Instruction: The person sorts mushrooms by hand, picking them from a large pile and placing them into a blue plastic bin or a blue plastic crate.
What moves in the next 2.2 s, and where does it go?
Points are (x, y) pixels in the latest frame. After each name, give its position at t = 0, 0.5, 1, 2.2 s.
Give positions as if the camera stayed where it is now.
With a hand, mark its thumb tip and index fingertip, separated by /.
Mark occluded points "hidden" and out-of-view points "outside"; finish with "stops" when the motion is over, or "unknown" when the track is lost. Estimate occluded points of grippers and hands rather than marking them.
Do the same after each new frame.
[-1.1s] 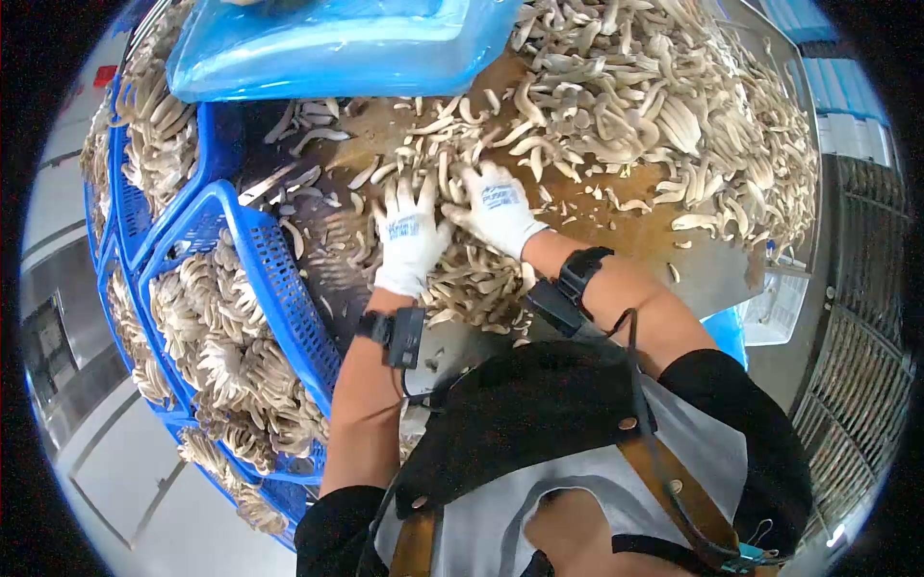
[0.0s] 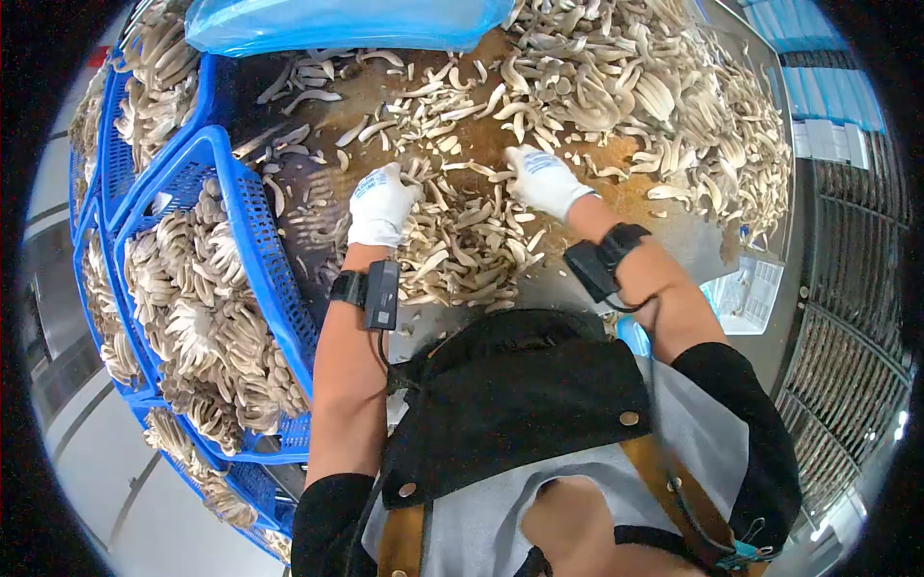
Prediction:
handful of mushroom pieces: hidden (492, 226) (766, 210) hidden
small heap of loose mushroom pieces: (462, 242) (462, 242) (471, 274) (382, 227)
left hand: (414, 184)/(396, 176) (478, 243)/(485, 217) (444, 257)/(417, 220) (360, 261)/(345, 215)
right hand: (511, 183)/(513, 163) (488, 242)/(486, 217) (757, 195)/(748, 182) (448, 265)/(421, 237)

